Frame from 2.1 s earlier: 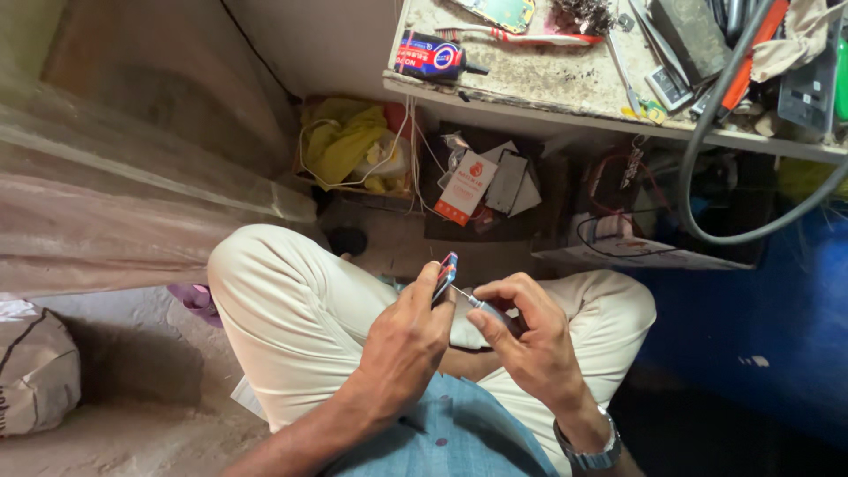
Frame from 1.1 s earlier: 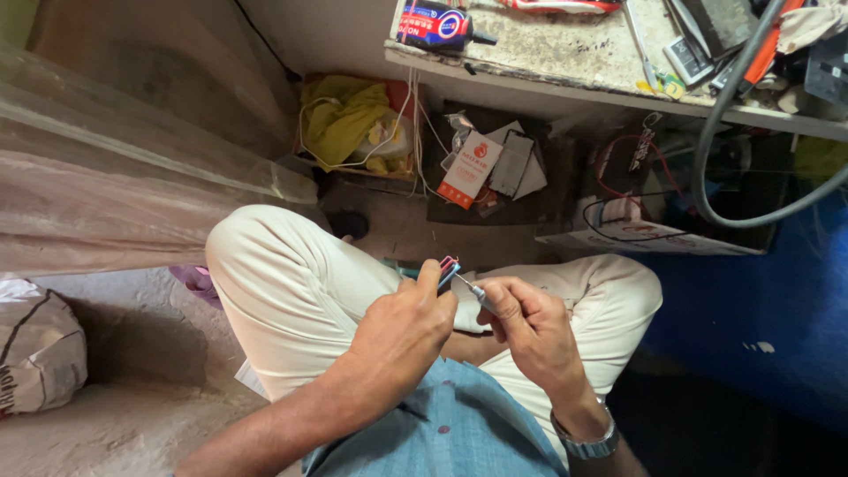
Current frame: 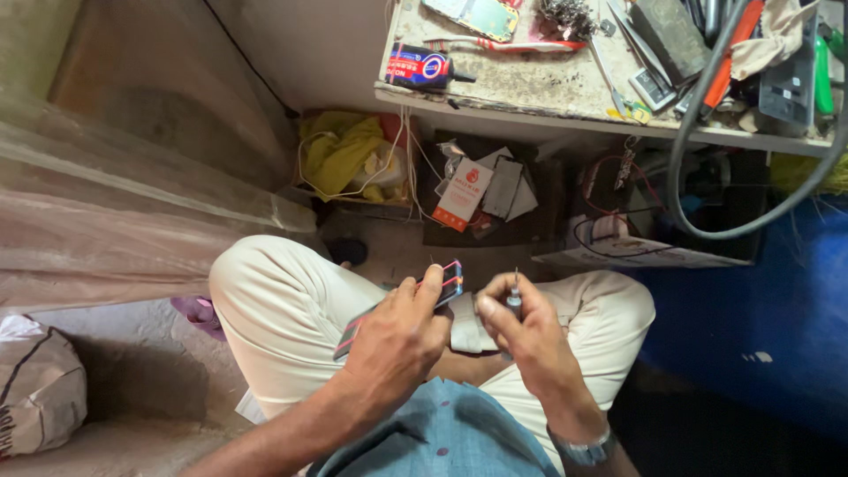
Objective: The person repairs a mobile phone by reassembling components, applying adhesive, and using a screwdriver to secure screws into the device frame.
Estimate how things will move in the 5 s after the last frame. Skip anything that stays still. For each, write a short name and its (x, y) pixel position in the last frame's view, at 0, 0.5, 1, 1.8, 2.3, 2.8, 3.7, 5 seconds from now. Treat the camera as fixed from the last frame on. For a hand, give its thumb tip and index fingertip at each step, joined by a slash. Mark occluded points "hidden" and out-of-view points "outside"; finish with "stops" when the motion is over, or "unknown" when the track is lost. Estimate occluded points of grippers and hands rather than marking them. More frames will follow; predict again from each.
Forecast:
smartphone wrapped in pink rubber bands: (400, 307) (413, 276) (445, 324) (459, 324) (459, 334) (464, 340) (452, 327) (439, 317)
small grey precision screwdriver: (513, 305) (515, 280) (536, 303) (561, 331) (554, 327) (542, 332) (518, 323) (519, 302)
left hand: (432, 331)/(428, 321) (448, 321)/(450, 288) (460, 298)/(471, 275) (443, 310)/(452, 282) (439, 298)/(449, 272) (441, 292)/(459, 280) (433, 281)/(445, 260) (433, 276)/(441, 257)
right hand: (485, 302)/(482, 296) (484, 284)/(480, 282) (496, 320)/(490, 304) (499, 327)/(500, 310) (491, 318)/(491, 304) (481, 313)/(493, 305) (468, 306)/(477, 282) (476, 289)/(469, 274)

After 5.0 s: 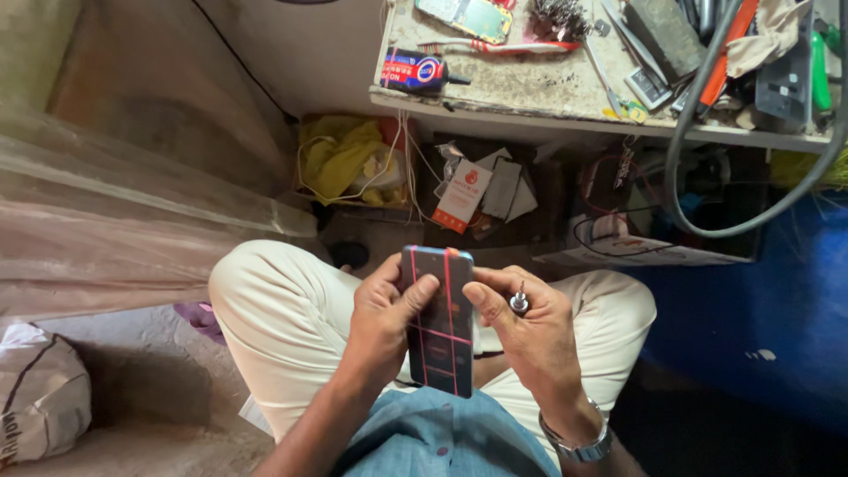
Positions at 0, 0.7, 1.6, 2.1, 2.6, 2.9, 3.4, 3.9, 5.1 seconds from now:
smartphone wrapped in pink rubber bands: (439, 321) (436, 328) (435, 326) (454, 339) (468, 305) (459, 335) (428, 316) (428, 310) (416, 285)
small grey precision screwdriver: (518, 305) (494, 342) (515, 327) (528, 301) (523, 294) (536, 299) (510, 347) (489, 358) (476, 350)
left hand: (432, 280)/(440, 261) (419, 275)/(431, 257) (425, 293)/(432, 251) (448, 311)/(443, 268) (462, 318)/(450, 271) (447, 305)/(445, 266) (407, 261)/(420, 241) (402, 256)/(419, 235) (386, 246)/(395, 223)
right hand: (475, 293)/(468, 278) (444, 318)/(459, 320) (463, 313)/(463, 306) (500, 285)/(484, 283) (499, 284)/(484, 288) (505, 287)/(488, 285) (455, 342)/(462, 316) (437, 336)/(456, 329) (449, 315)/(449, 287)

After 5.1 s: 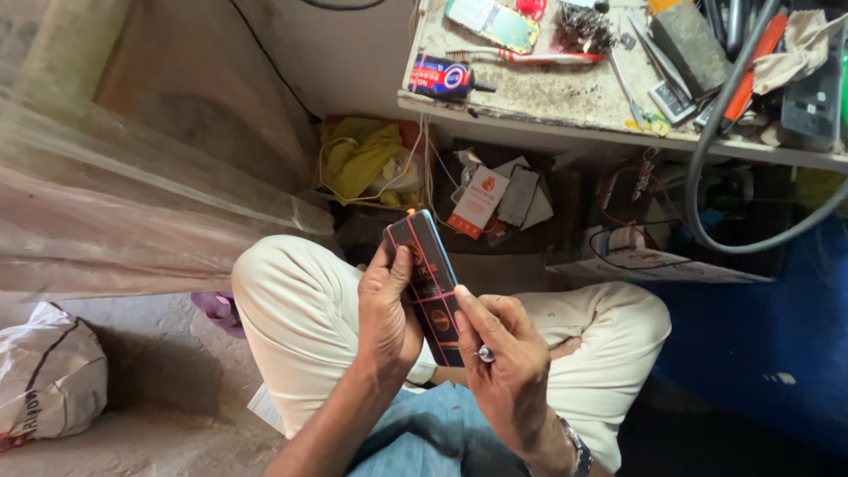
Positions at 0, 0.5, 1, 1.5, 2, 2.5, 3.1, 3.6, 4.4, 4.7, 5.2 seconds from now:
smartphone wrapped in pink rubber bands: (429, 288) (442, 294) (450, 277) (440, 284) (444, 282) (436, 280) (408, 274) (405, 281) (404, 284) (413, 285) (419, 282)
small grey precision screwdriver: (486, 354) (507, 360) (530, 337) (532, 343) (530, 338) (525, 345) (571, 266) (658, 174) (613, 123) (603, 119) (613, 108)
left hand: (402, 248)/(411, 225) (404, 252)/(414, 222) (465, 287)/(476, 228) (451, 292)/(465, 222) (455, 277)/(468, 230) (457, 270)/(458, 224) (426, 272)/(419, 230) (418, 280)/(417, 241) (419, 282)/(418, 244) (427, 282)/(426, 241) (432, 276)/(441, 244)
right hand: (461, 319)/(462, 291) (462, 332)/(472, 320) (443, 364)/(467, 320) (493, 329)/(486, 327) (494, 328)/(486, 331) (488, 340)/(477, 330) (554, 279)/(551, 250) (661, 158)/(662, 152) (589, 117)/(598, 108) (589, 116)/(600, 109) (618, 107)/(622, 103)

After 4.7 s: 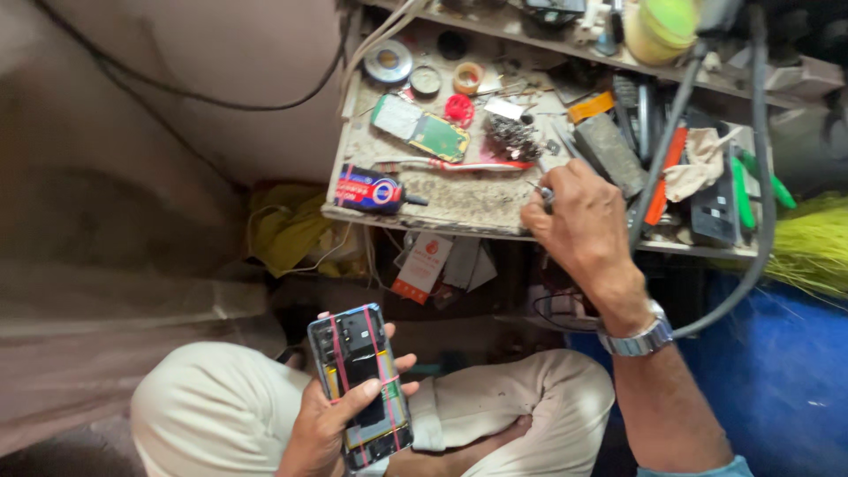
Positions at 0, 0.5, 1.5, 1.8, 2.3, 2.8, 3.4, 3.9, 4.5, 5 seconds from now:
smartphone wrapped in pink rubber bands: (360, 384) (366, 387) (384, 433) (384, 436) (383, 440) (374, 441) (375, 435) (373, 403) (367, 400) (368, 398)
small grey precision screwdriver: (547, 197) (556, 185) (445, 388) (466, 386) (467, 367) (459, 387) (439, 398) (436, 393) stops
left hand: (375, 383)/(374, 327) (379, 385)/(389, 336) (401, 437)/(405, 394) (400, 444)/(406, 393) (398, 453)/(412, 397) (384, 448)/(407, 389) (389, 442)/(397, 395) (385, 426)/(383, 385) (379, 423)/(376, 376) (379, 425)/(377, 378)
right hand: (534, 194)/(543, 187) (561, 185)/(565, 181) (406, 367)/(416, 360) (415, 376)/(422, 368) (423, 369)/(425, 360) (441, 395)/(454, 364) (421, 396)/(427, 378) (421, 388)/(429, 377) (418, 397)/(428, 376) (422, 384)/(425, 369)

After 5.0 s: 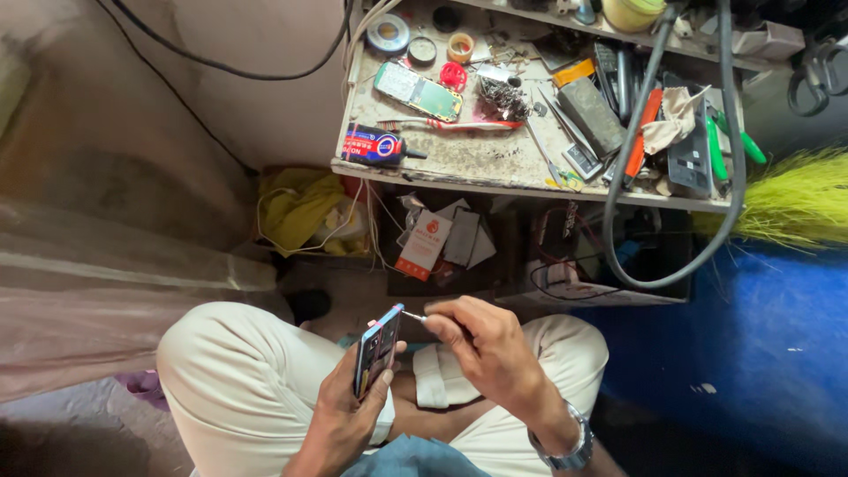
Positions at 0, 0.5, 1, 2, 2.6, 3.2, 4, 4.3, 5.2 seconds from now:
smartphone wrapped in pink rubber bands: (378, 351) (378, 353) (377, 352) (364, 371) (356, 370) stops
small grey precision screwdriver: (444, 327) (448, 329) (449, 328) (566, 126) (560, 126) (514, 147) (516, 157) (516, 150) (504, 135)
left hand: (389, 375)/(386, 333) (387, 375)/(385, 332) (389, 375)/(384, 334) (380, 368)/(378, 330) (371, 367)/(368, 327) (366, 363)/(365, 328) (367, 362)/(366, 327) stops
right hand: (428, 322)/(431, 310) (429, 335)/(435, 304) (426, 336)/(437, 311) (537, 126)/(545, 117) (528, 122)/(536, 125) (497, 149)/(493, 139) (502, 163)/(492, 144) (502, 154)/(500, 137) (485, 139)/(493, 132)

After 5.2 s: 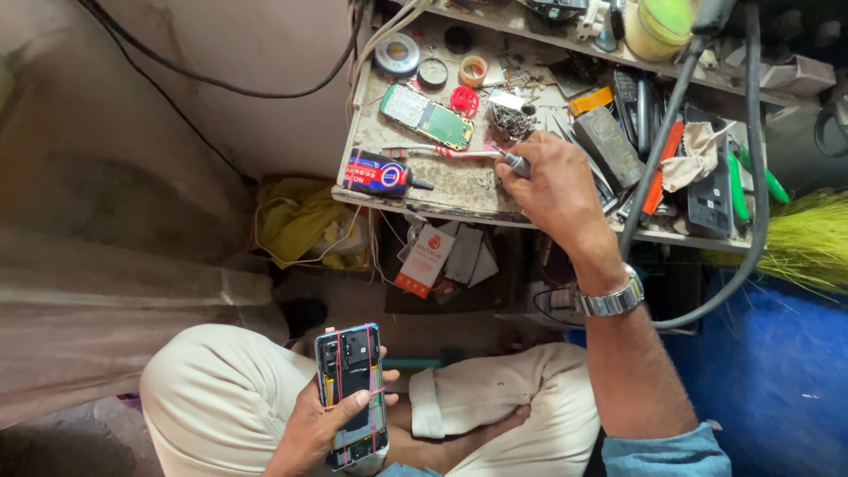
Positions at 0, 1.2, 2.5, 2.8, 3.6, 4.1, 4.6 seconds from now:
smartphone wrapped in pink rubber bands: (352, 395) (374, 402) (388, 414) (387, 414) (383, 412) stops
small grey precision screwdriver: (518, 164) (428, 386) (435, 418) (432, 421) (434, 422) (444, 411) (444, 404)
left hand: (365, 392)/(369, 351) (376, 392)/(332, 328) (381, 393)/(396, 393) (387, 397)/(398, 397) (384, 399)/(392, 397) (388, 411)/(395, 399) (385, 411)/(393, 399)
right hand: (498, 168)/(506, 160) (402, 385)/(408, 375) (424, 429)/(428, 402) (422, 429)/(421, 407) (421, 429)/(421, 402) (430, 411)/(433, 394) (429, 407)/(433, 386)

